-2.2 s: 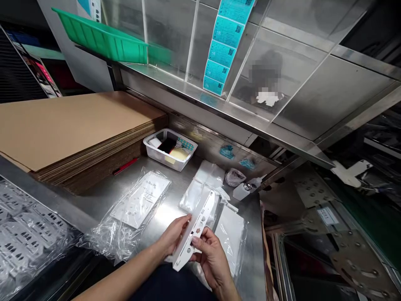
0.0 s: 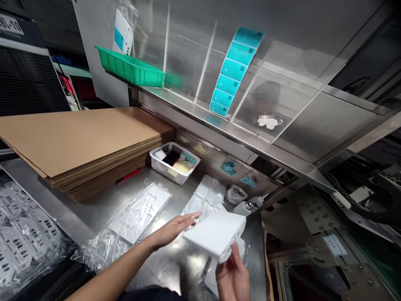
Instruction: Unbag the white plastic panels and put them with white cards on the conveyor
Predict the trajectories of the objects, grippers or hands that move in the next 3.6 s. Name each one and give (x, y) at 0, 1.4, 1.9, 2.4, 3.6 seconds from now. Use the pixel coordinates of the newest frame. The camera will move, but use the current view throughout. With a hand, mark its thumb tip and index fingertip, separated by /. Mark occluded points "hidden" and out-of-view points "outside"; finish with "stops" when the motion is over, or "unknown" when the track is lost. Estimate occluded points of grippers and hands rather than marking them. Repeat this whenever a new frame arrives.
white plastic panel: (216, 232) hidden hidden (190, 221) hidden
small white wipe: hidden (228, 219) (248, 206) (208, 217) (232, 220)
right hand: (229, 247)/(226, 240) (233, 225)/(230, 218) (251, 207)/(249, 206) (218, 224)/(213, 215) (203, 228)/(201, 229)

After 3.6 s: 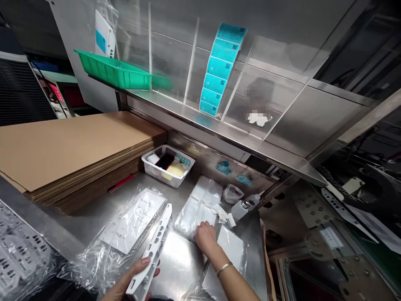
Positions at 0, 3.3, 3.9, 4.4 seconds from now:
white plastic panel: hidden (268, 226) (192, 249) (191, 239)
right hand: (201, 231)/(200, 232) (321, 236)/(312, 223) (221, 221)/(214, 222) (213, 243)/(204, 243)

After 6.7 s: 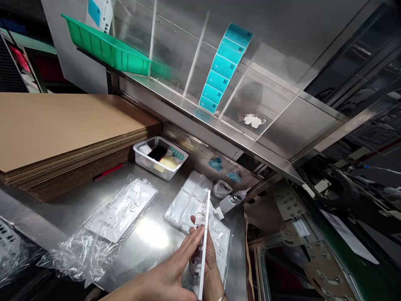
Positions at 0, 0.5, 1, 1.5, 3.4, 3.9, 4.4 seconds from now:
white plastic panel: (204, 244) (182, 231) (183, 237) (182, 239) (175, 210) (177, 219) (164, 200)
left hand: outside/(202, 232) (173, 214)/(183, 223) (180, 221)/(185, 234) (180, 222)/(186, 232) (179, 231)/(162, 201) (181, 232)/(169, 204) (151, 185)/(161, 195)
right hand: (204, 226)/(194, 222) (199, 224)/(198, 220) (189, 231)/(190, 225) (188, 233)/(189, 226) (242, 235)/(239, 239) unknown

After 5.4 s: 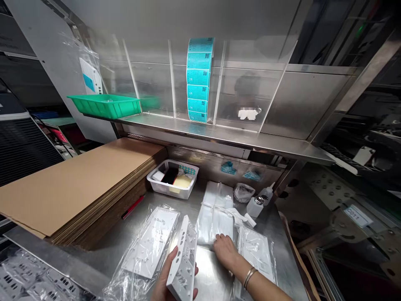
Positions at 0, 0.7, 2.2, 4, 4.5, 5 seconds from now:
white plastic panel: (184, 259) (205, 246) (147, 235) (149, 240) stops
white plastic panel: hidden hidden hidden (258, 244) (205, 245) (210, 250)
clear plastic bag: (216, 226) (223, 215) (147, 255) (143, 260) stops
left hand: (182, 247)/(192, 255) (199, 245)/(205, 251) (156, 243)/(152, 222) (231, 223)/(244, 222) (183, 225)/(205, 224) (195, 229)/(212, 227)
right hand: (219, 246)/(214, 248) (229, 210)/(228, 216) unknown

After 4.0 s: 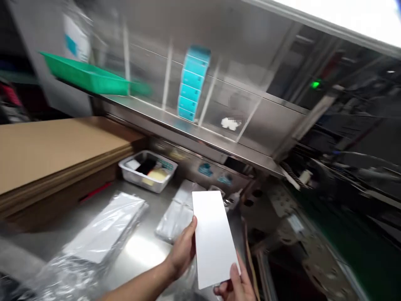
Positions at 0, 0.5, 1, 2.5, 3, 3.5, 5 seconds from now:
white plastic panel: (213, 237) (164, 236) (168, 239) (166, 230) (190, 229) (190, 223) (176, 242)
left hand: (193, 216)/(206, 218) (146, 213)/(169, 215) (157, 217)/(175, 219) (152, 211)/(167, 218) (193, 296)/(190, 226) (179, 236)/(181, 219) (164, 287)/(171, 219)
right hand: (237, 263)/(237, 254) (186, 263)/(188, 252) (181, 237)/(187, 216) (197, 255)/(197, 255) unknown

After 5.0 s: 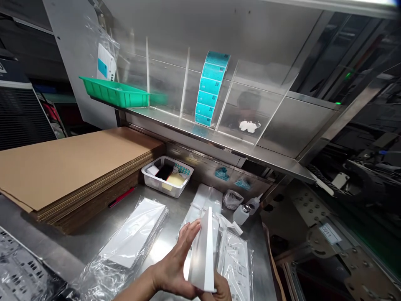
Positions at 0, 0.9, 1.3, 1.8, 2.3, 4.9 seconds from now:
white plastic panel: (204, 249) (216, 238) (207, 245) (202, 249) (192, 254) (174, 258)
left hand: (196, 296)/(198, 226) (200, 243)/(202, 219) (197, 231)/(203, 224) (194, 234)/(201, 242) (186, 232)/(191, 235) (164, 264)/(172, 257)

